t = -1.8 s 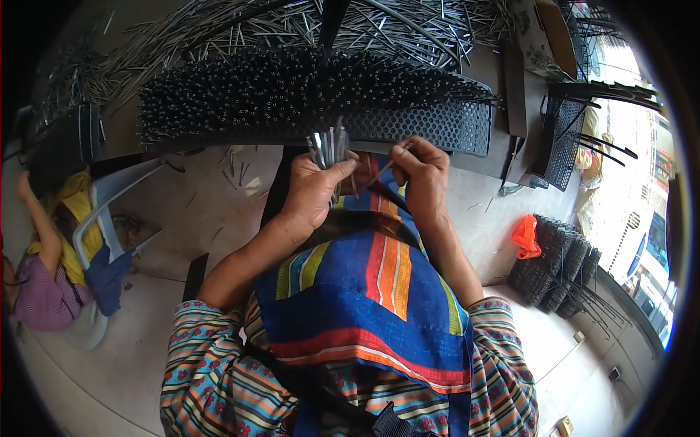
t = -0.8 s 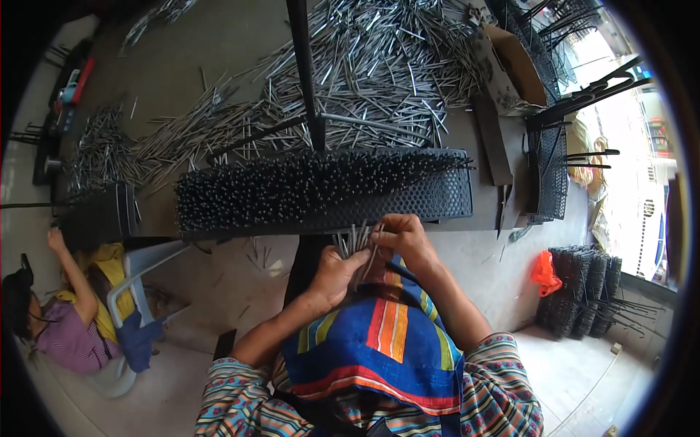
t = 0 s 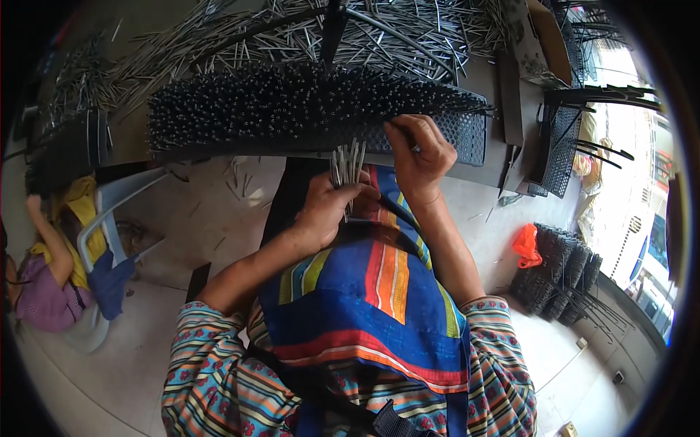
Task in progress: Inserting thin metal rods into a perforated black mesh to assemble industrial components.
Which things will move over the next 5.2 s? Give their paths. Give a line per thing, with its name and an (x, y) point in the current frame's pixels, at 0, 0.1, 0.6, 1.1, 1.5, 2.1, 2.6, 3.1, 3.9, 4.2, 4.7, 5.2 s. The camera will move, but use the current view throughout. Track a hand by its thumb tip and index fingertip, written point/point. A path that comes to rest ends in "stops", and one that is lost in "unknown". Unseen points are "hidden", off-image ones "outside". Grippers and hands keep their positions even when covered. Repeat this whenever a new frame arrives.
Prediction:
left hand: (359, 184)/(367, 175) (361, 180)/(367, 174) (359, 177)/(366, 172) (360, 174)/(366, 171) (368, 174)/(376, 171) (358, 168)/(367, 170) (367, 165)/(377, 168) (367, 166)/(375, 167) (375, 173)/(380, 175) (368, 173)/(373, 173) stops
right hand: (393, 124)/(399, 120) (389, 122)/(394, 119) (383, 124)/(386, 118) (384, 124)/(381, 113) (373, 150)/(378, 146) (421, 121)/(420, 114) (412, 128)/(412, 121) (399, 130)/(401, 121) (421, 138)/(422, 135) (430, 127)/(434, 125) (431, 129)/(432, 124) (418, 125)/(421, 121)

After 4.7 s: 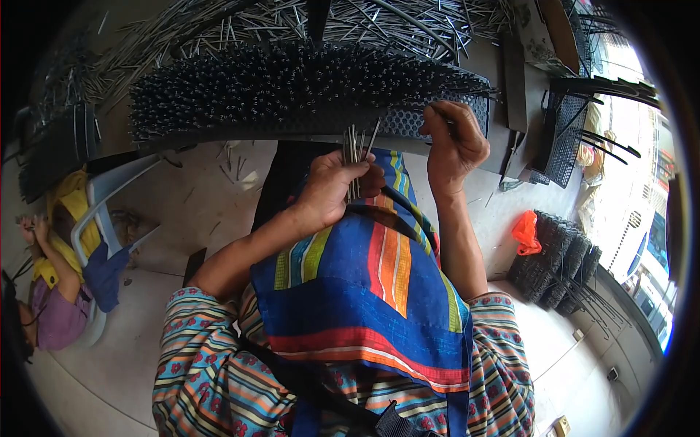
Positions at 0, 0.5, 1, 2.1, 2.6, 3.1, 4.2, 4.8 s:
bundle of thin metal rods: (354, 153) (353, 146) (357, 159) hidden (317, 145) (318, 140) (345, 176) (333, 178)
left hand: (367, 159)/(374, 157) (363, 160)/(372, 155) (369, 173)/(379, 167) (335, 173)/(340, 174) (324, 161)/(333, 153) (326, 152)/(337, 148) (353, 178)/(360, 183) (340, 181)/(351, 177)
right hand: (430, 111)/(431, 106) (416, 106)/(419, 102) (372, 148)/(373, 148) (339, 109)/(340, 99) (340, 99)/(340, 95) (349, 110)/(347, 104) (365, 153)/(365, 161) (399, 135)/(395, 137)

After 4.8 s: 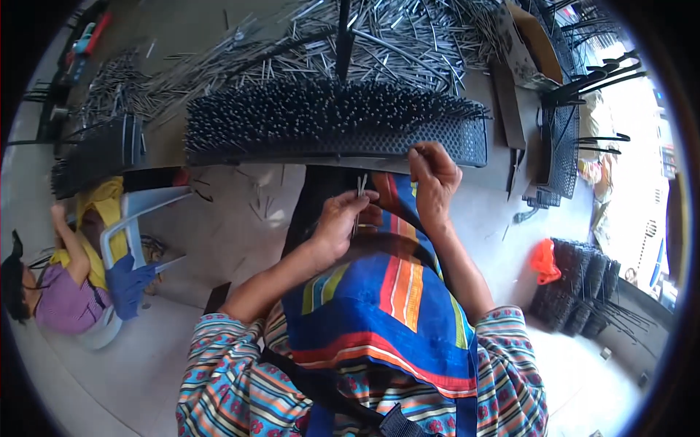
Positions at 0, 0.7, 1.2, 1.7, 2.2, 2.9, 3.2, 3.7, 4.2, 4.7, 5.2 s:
bundle of thin metal rods: (360, 197) (368, 173) (359, 170) (356, 172) (368, 171) (388, 171) hidden hidden hidden hidden hidden
left hand: (367, 198)/(375, 196) (374, 180)/(383, 174) (363, 186)/(370, 183) (359, 181)/(365, 178) (357, 188)/(367, 182) (379, 183)/(385, 181) (381, 191)/(385, 188) (377, 187)/(382, 185) (285, 108)/(300, 87) (332, 37)/(319, 8) (336, 38)/(330, 18)
right hand: (412, 153)/(410, 154) (392, 141)/(390, 132) (374, 153)/(378, 143) (369, 175)/(370, 159) (361, 139)/(362, 135) (388, 155)/(390, 155) (408, 129)/(409, 125) (391, 133)/(392, 127) (384, 172)/(385, 169) (372, 210)/(376, 204) (374, 202)/(371, 197)

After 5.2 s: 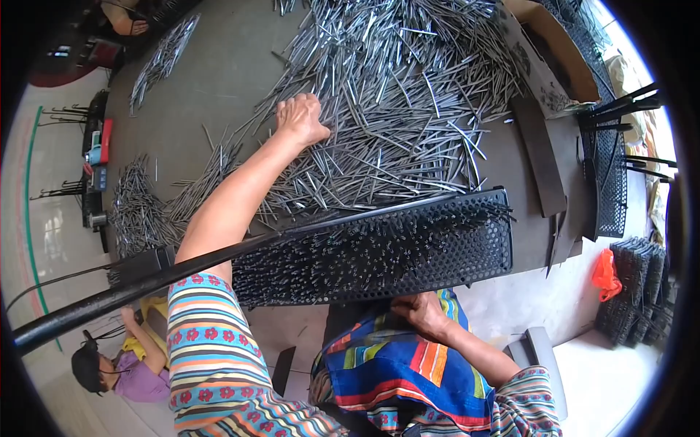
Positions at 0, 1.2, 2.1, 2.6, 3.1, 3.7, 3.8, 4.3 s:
bundle of thin metal rods: hidden (278, 95) (361, 113) (295, 128) (216, 282) (376, 351) (373, 341) (374, 334)
left hand: (320, 131)/(306, 105) (287, 80)/(285, 71) (347, 142)/(353, 131) (283, 153)/(284, 144) (247, 285)/(242, 263) (390, 367)/(392, 351) (390, 357)/(391, 343) (389, 347)/(391, 331)
right hand: (396, 311)/(393, 305) (391, 208)/(393, 185) (394, 92)/(381, 82) (390, 150)/(390, 140) (352, 312)/(345, 276) (383, 343)/(376, 330) (389, 333)/(384, 321) (395, 319)/(396, 320)

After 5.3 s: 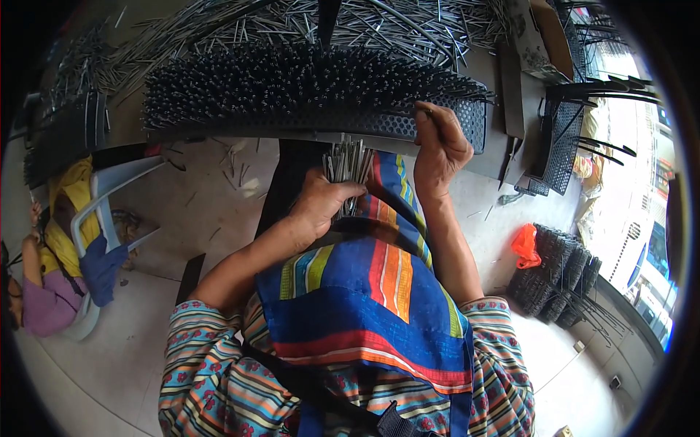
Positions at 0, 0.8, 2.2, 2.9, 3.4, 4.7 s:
bundle of thin metal rods: (348, 169) (345, 174) (352, 167) (345, 163) (347, 169) (311, 166)
left hand: (364, 189)/(364, 178) (361, 195)/(364, 181) (371, 184)/(373, 164) (366, 182)/(368, 168) (363, 190)/(368, 173) (332, 178)/(333, 172)
right hand: (421, 113)/(419, 106) (392, 114)/(393, 105) (382, 156)/(381, 154) (422, 121)/(423, 114) (410, 120)/(411, 113) (356, 108)/(357, 102)

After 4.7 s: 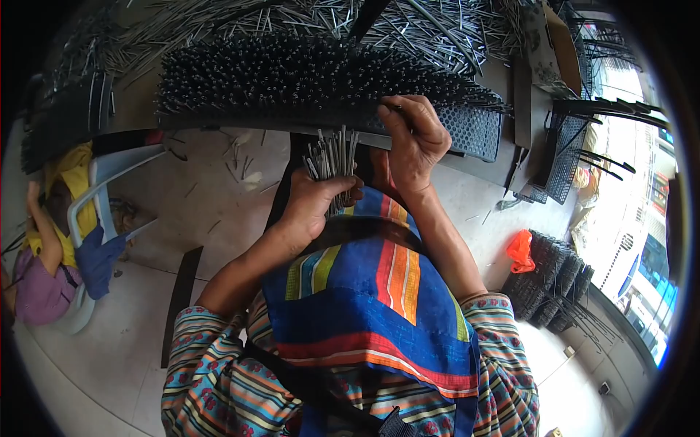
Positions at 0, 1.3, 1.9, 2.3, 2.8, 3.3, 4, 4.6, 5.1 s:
right hand: (385, 110)/(388, 104) (359, 103)/(357, 96) (366, 112)/(352, 96) (367, 117)/(339, 89) (362, 110)/(359, 98) (374, 122)/(348, 84) (361, 120)/(359, 95) (364, 128)/(372, 116) (371, 118)/(372, 114)

